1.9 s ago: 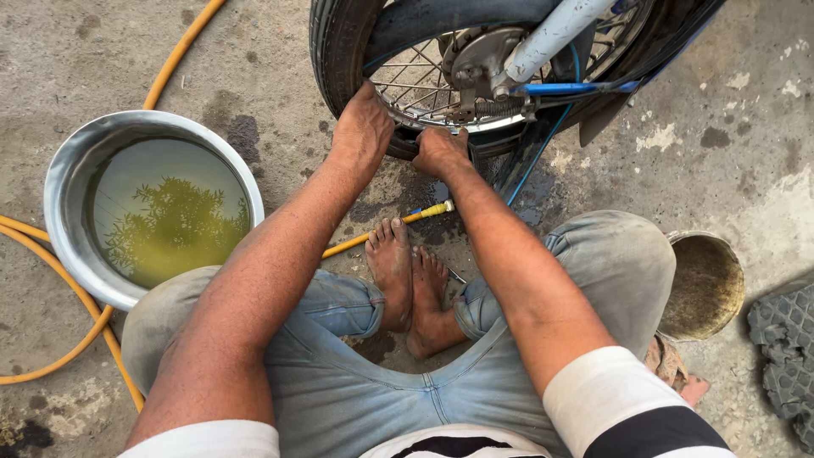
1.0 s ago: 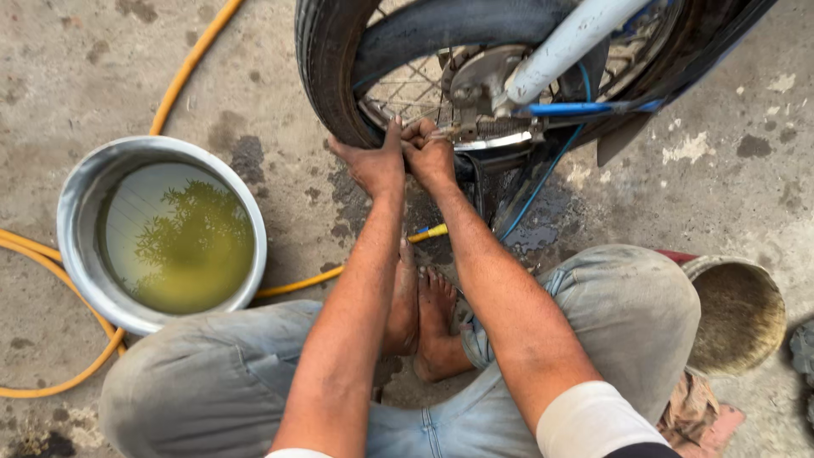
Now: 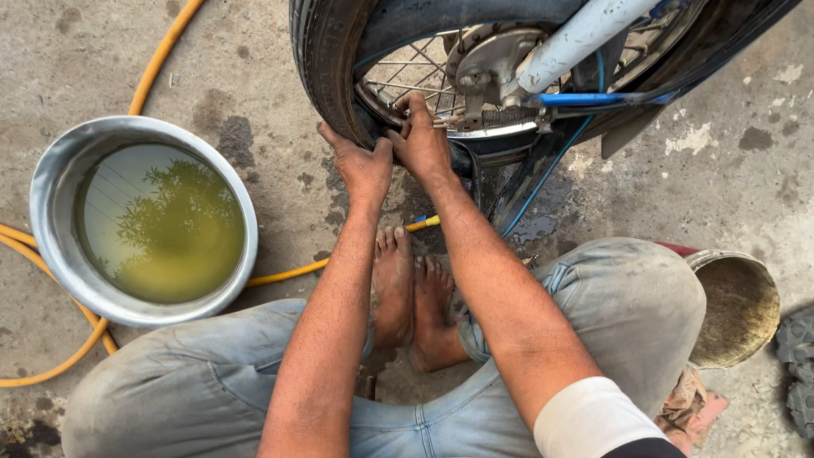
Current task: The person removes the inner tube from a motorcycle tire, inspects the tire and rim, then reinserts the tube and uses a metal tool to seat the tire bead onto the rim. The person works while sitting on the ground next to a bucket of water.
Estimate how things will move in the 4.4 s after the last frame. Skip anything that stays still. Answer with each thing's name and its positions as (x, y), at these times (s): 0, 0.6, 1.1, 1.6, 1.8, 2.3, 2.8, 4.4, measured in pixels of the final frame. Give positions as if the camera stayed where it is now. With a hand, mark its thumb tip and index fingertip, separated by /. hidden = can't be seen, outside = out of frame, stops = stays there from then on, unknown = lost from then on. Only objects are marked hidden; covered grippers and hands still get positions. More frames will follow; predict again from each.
motorcycle front wheel with black tire: (471, 64) (471, 69) (475, 69) (473, 75) (477, 71) (470, 66) (468, 74) (485, 76)
black inner tube with blue stripe: (534, 184) (534, 190) (528, 183) (526, 190) (528, 189) (521, 186) (521, 196) (514, 189)
left hand: (382, 143)/(315, 125) (380, 149)/(314, 133) (377, 145)/(312, 122) (375, 144)/(309, 116) (374, 143)/(307, 118) (370, 140)/(305, 118) (327, 100)/(342, 91) (288, 44)/(322, 27)
right hand: (394, 135)/(402, 110) (389, 139)/(401, 110) (379, 142)/(403, 101) (380, 136)/(397, 103) (380, 134)/(397, 105) (378, 132)/(396, 113) (370, 128)/(391, 111) (355, 93)/(377, 53)

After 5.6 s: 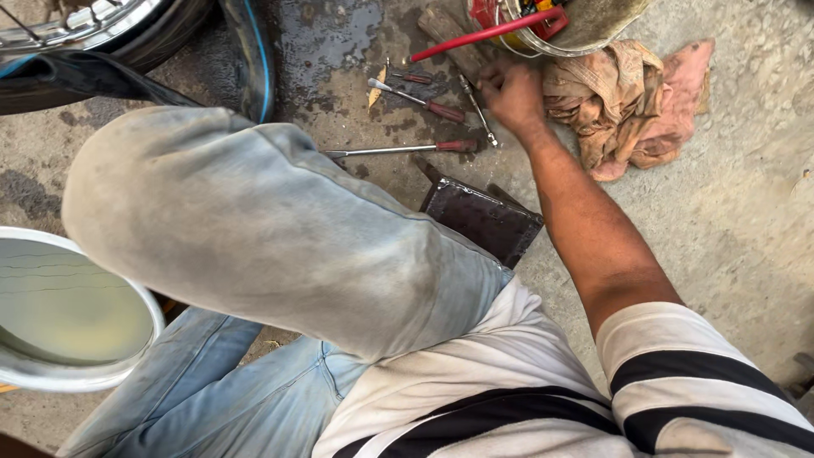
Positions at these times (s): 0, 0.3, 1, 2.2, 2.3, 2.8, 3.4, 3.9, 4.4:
motorcycle front wheel with black tire: (76, 28) (76, 28) (76, 28) outside outside outside outside outside outside
black inner tube with blue stripe: (248, 64) (248, 64) (248, 64) (245, 127) (238, 117) (245, 124) (253, 117) (266, 111) (261, 130)
dirty red tool bucket: (560, 18) (546, 29) (459, 64) stops
right hand: (486, 81)/(489, 74) (521, 52)/(524, 59) (460, 81)/(467, 73) outside outside outside outside outside (1, 158)/(6, 140)

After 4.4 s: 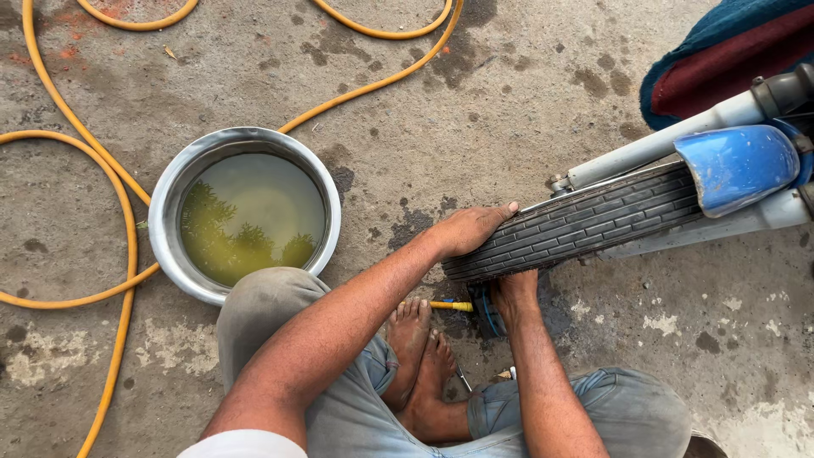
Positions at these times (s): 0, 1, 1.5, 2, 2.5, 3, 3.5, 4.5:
motorcycle front wheel with black tire: (585, 219) (567, 233) (569, 242) (587, 238) (597, 236) (584, 250) (587, 251) (604, 268)
left hand: (513, 206)/(508, 222) (514, 212)/(501, 229) (520, 221)/(504, 232) (537, 250)/(514, 263) (521, 279)/(519, 265) (497, 272)/(497, 258) (498, 277)/(496, 265) (506, 278)/(499, 268)
right hand: (502, 239)/(499, 232) (497, 247)/(499, 239) (514, 251)/(507, 242) (528, 268)/(517, 266) (537, 272)/(537, 275) (508, 287)/(514, 292) (509, 289)/(513, 292) (517, 287)/(522, 293)

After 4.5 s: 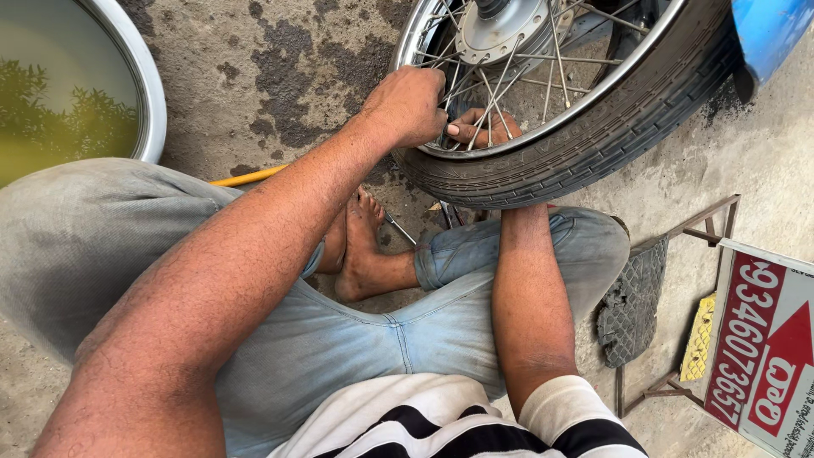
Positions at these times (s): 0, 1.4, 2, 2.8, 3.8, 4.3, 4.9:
motorcycle front wheel with black tire: (547, 76) (544, 68) (439, 50) (453, 2) (441, 5) outside outside
black inner tube with blue stripe: hidden hidden (447, 122) (437, 124) (460, 125) (362, 86) (423, 106)
left hand: (436, 118)/(426, 104) (423, 135)/(439, 121) (427, 95)/outside (345, 94)/(340, 69) (357, 64)/(345, 39) (371, 14)/outside (340, 21)/outside
right hand: (451, 128)/(457, 132) (454, 117)/(458, 116) (427, 78)/(418, 61) (377, 102)/(427, 78) (371, 97)/(379, 81) (381, 65)/(381, 48) (363, 116)/(400, 82)

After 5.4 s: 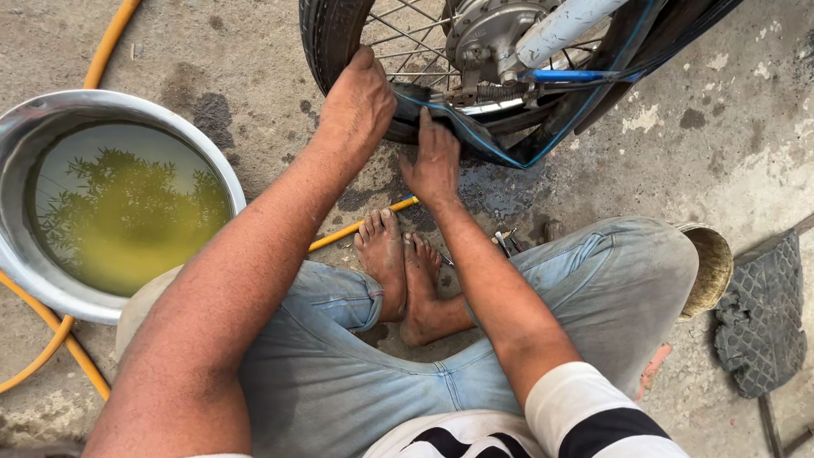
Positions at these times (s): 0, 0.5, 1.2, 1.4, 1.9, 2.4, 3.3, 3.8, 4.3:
motorcycle front wheel with black tire: (464, 45) outside (441, 22) (438, 15) outside (459, 19) (457, 10) (442, 24) (465, 24)
black inner tube with blue stripe: (496, 142) (494, 145) (481, 162) (478, 156) (441, 153) (486, 127) (482, 123) (405, 106) (437, 107)
left hand: (366, 108)/(353, 93) (364, 130)/(370, 104) (363, 142)/(355, 123) (369, 146)/(369, 129) (359, 96)/(354, 100) (363, 81)/(347, 55) (368, 99)/(363, 61) (344, 88)/(339, 57) (371, 106)/(362, 86)
right hand: (402, 153)/(423, 112) (396, 149)/(396, 129) (385, 163)/(405, 129) (381, 158)/(391, 142) (326, 95)/(331, 67) (422, 121)/(442, 100) (373, 129)/(390, 114) (388, 117)/(408, 98) (412, 127)/(428, 103)

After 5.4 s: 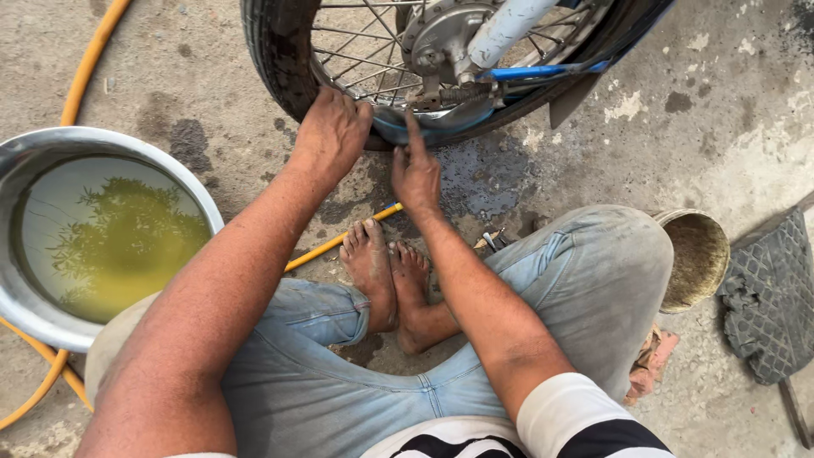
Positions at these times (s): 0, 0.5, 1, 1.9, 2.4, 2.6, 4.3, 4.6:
motorcycle front wheel with black tire: (426, 45) (441, 49) (434, 58) (421, 57) (421, 46) (426, 48) (382, 65) (382, 65)
black inner tube with blue stripe: (426, 127) (444, 127) (425, 129) (414, 127) (394, 124) (390, 130) hidden hidden
left hand: (354, 125)/(351, 115) (358, 141)/(349, 119) (335, 123)/(327, 98) (350, 122)/(343, 109) (367, 135)/(368, 115) (363, 136)/(361, 120) unknown
right hand: (398, 150)/(416, 109) (397, 166)/(404, 139) (350, 146)/(362, 114) (353, 132)/(356, 129) (405, 146)/(405, 116) (402, 148)/(398, 125) (519, 287)/(523, 285) (487, 238)/(491, 230)

